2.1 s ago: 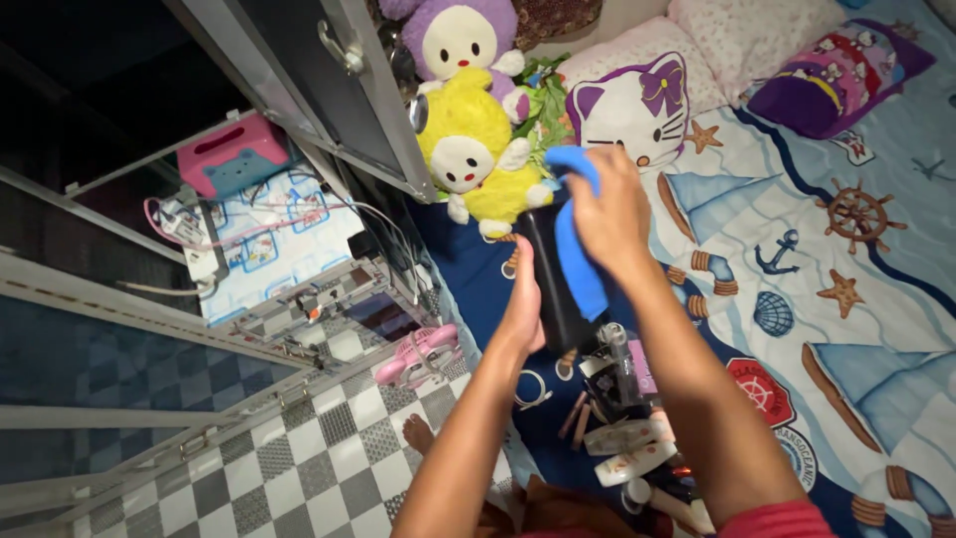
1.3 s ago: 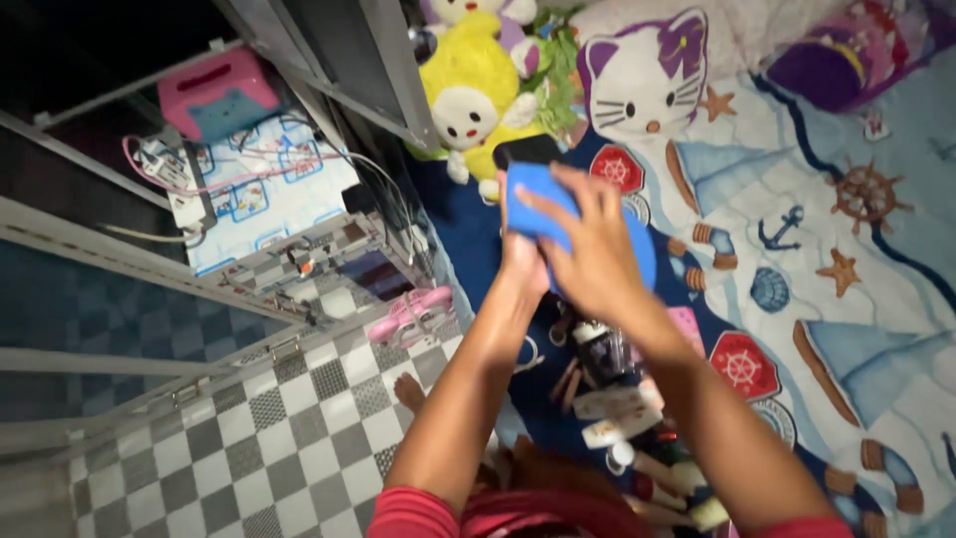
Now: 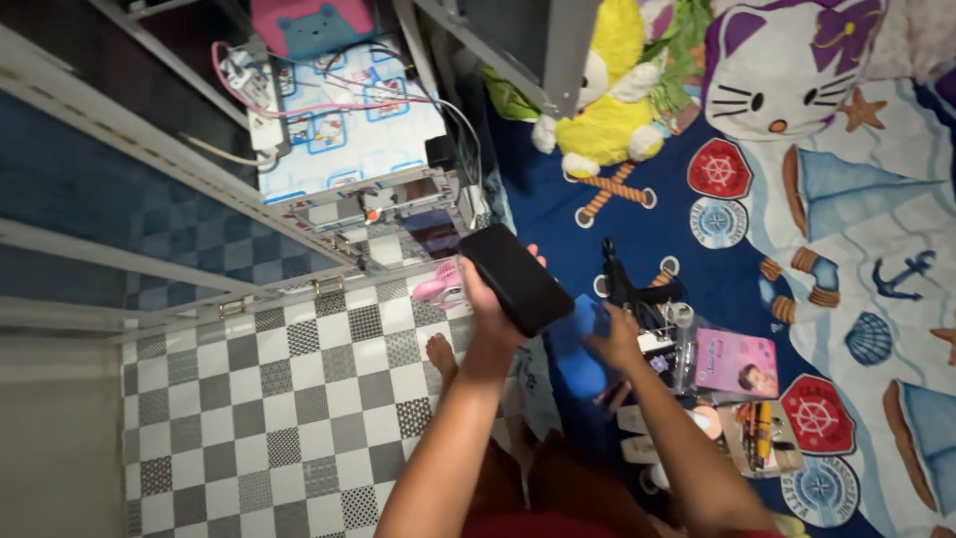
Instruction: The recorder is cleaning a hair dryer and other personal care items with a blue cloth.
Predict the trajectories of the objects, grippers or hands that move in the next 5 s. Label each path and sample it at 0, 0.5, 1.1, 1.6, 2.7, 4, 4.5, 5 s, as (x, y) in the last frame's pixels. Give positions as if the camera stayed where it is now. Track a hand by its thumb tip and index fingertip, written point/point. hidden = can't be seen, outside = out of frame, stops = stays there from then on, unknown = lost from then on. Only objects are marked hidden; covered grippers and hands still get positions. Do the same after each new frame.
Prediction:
black power bank: (515, 279) (485, 228) (356, 108) outside hidden hidden hidden hidden
left hand: (457, 260)/(512, 239) (431, 202)/(498, 189) (281, 72)/(366, 60) outside outside outside outside outside
right hand: (587, 333)/(602, 300) (523, 218)/(516, 205) (360, 113)/(374, 71) outside outside outside outside outside

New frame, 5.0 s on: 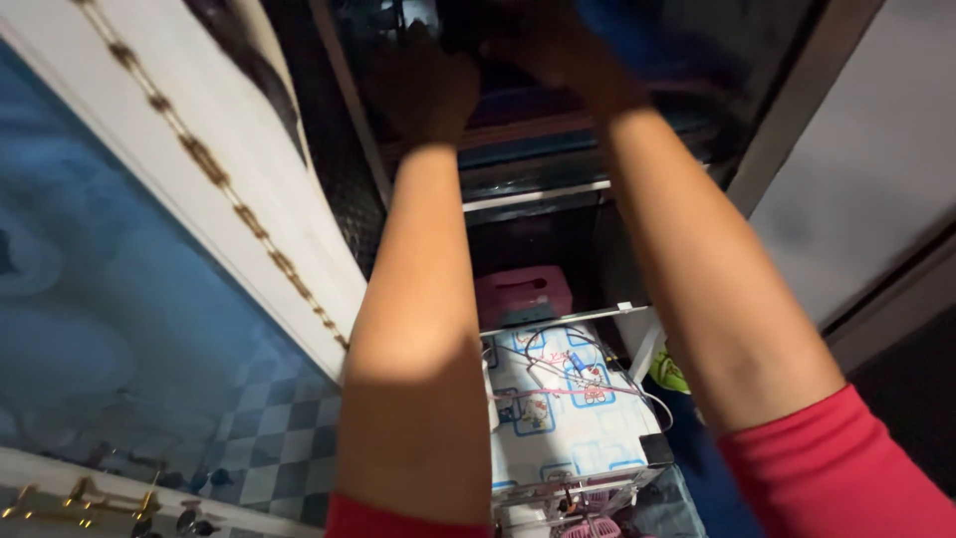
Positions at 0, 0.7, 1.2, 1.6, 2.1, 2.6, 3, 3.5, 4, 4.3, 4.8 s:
black power bank: hidden (471, 8) (475, 6) outside (480, 0) (484, 10) (484, 13) (490, 16) outside hidden hidden
left hand: (464, 36)/(411, 24) (456, 26)/(414, 11) (463, 29)/(425, 11) (462, 28)/(428, 3) (464, 27)/outside (471, 40)/(438, 8) (473, 37)/(436, 12) (472, 45)/(443, 16) (470, 25)/outside (476, 10)/outside outside/(788, 501)
right hand: (489, 31)/(486, 7) (490, 28)/outside (490, 31)/outside (496, 29)/outside (494, 32)/outside (502, 35)/(497, 6) (502, 29)/outside (504, 34)/(496, 1) (583, 60)/(580, 28) (706, 231)/(656, 206) (699, 446)/(634, 405)

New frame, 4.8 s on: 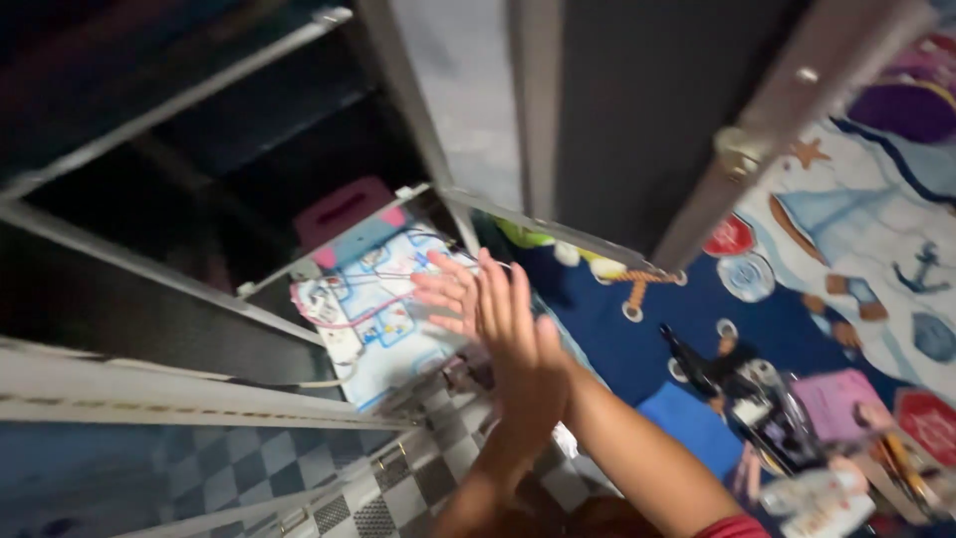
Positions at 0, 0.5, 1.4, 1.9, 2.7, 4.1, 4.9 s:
blue cloth: (692, 426) (692, 426) (692, 426) (703, 429) (762, 444) (879, 509) outside
black massage gun with forked head: (705, 368) (705, 368) (705, 368) (705, 368) (705, 368) (736, 411) (773, 373)
left hand: (542, 324)/(516, 273) (561, 382)/(554, 371) (661, 462)/(675, 454) (693, 492)/(693, 485) (724, 445)/(709, 432) (742, 404)/(698, 409) (835, 385)/(841, 372)
right hand: (484, 264)/(430, 262) (604, 370)/(556, 365) (743, 510)/(781, 489) (713, 466)/(725, 457) (767, 495)/(775, 466) outside/(884, 535) (919, 430)/(953, 383)

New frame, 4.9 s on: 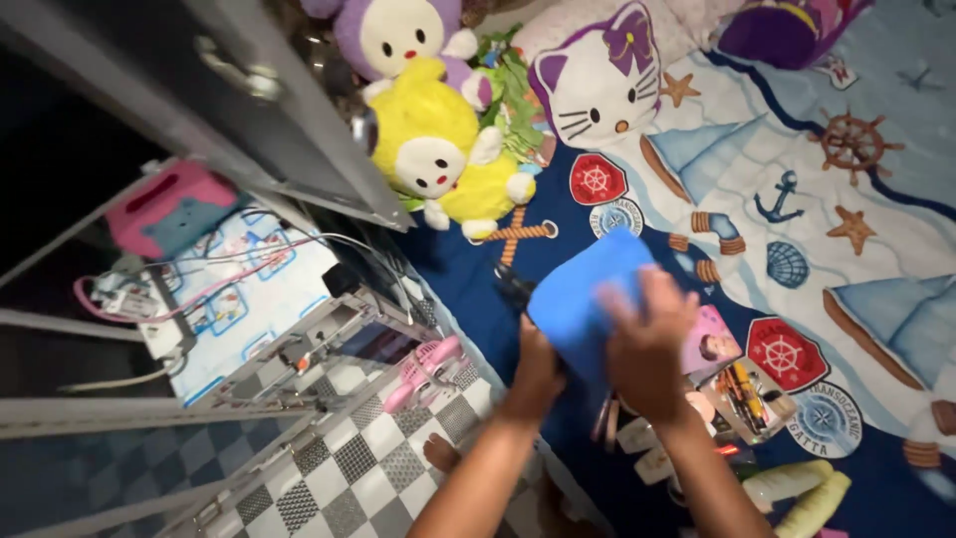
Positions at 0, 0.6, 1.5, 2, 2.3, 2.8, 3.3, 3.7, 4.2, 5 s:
blue cloth: (590, 303) (630, 319) (569, 360) (643, 318) (610, 326) (600, 382) (617, 375) (585, 367) (602, 249) (617, 278)
black massage gun with forked head: (520, 294) (545, 289) (564, 263) (582, 257) (539, 212) (526, 245) (567, 283) (499, 232) (569, 307) (545, 299)
left hand: (556, 300)/(567, 285) (570, 287)/(551, 276) (526, 259)/(573, 252) (560, 262)/(581, 258) (596, 280)/(596, 255) (627, 334)/(604, 298) (542, 278)/(566, 278) (559, 303)/(541, 275) (551, 290)/(567, 285) (531, 279)/(537, 281)
right hand: (606, 332)/(617, 285) (645, 267)/(642, 252) (562, 315)/(572, 286) (695, 298)/(691, 287) (589, 268)/(582, 204) (562, 302)/(540, 247) (623, 309)/(610, 273) (527, 277)/(508, 226) (580, 151)/(528, 172) (622, 185)/(582, 188)

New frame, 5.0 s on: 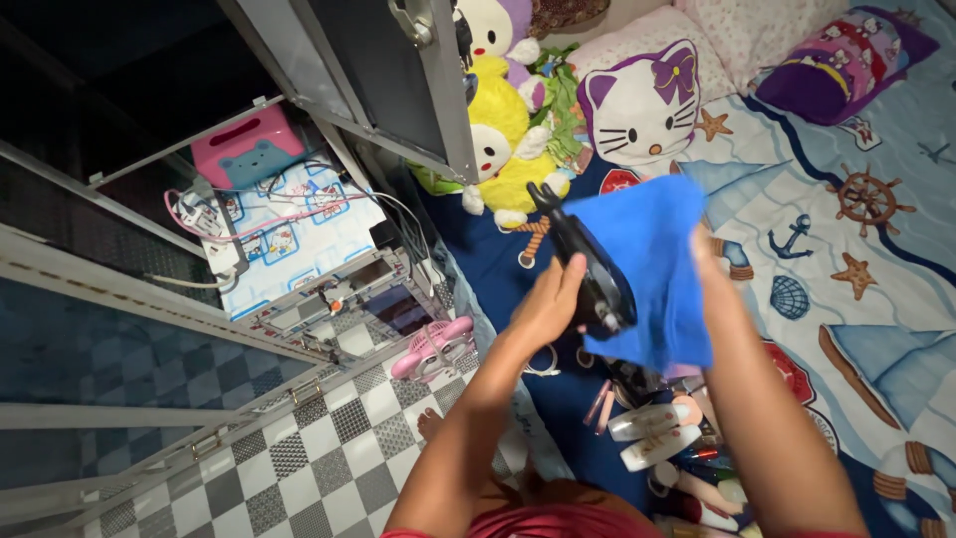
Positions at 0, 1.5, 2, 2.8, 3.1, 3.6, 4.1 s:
blue cloth: (651, 272) (613, 225) (575, 271) (596, 316) (569, 225) (606, 221) (568, 267)
black massage gun with forked head: (593, 272) (555, 226) (494, 250) (549, 258) (571, 277) (579, 261) (556, 277)
left hand: (583, 254)/(582, 263) (581, 245)/(566, 229) (524, 237)/(510, 219) (566, 239)/(560, 229) (528, 226)/(591, 237) (616, 279)/(598, 251) (519, 246)/(577, 235)
right hand: (671, 189)/(634, 189) (602, 264)/(626, 239) (616, 286)/(607, 259) (604, 256)/(601, 235) (575, 235)/(600, 185) (601, 187)/(604, 216) (544, 268)/(555, 189)

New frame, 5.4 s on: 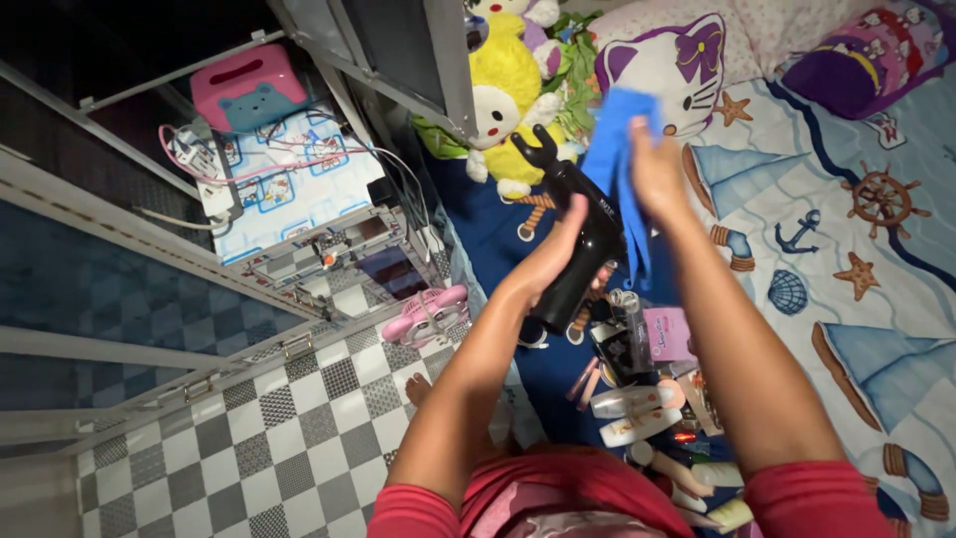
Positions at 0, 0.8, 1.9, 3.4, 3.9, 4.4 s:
blue cloth: (618, 167) (582, 175) (604, 300) (668, 210) (656, 230) (598, 232)
black massage gun with forked head: (587, 227) (568, 233) (587, 177) (569, 193) (577, 220) hidden
left hand: (573, 199)/(603, 242) (561, 183)/(603, 237) (609, 205)/(572, 132) (551, 193)/(523, 190) (591, 212)/(556, 187) (586, 249)/(557, 209)
right hand: (638, 120)/(636, 154) (587, 146)/(589, 157) (631, 228)/(603, 248) (720, 169)/(692, 208) (603, 161)/(606, 185) (519, 217)/(526, 214)

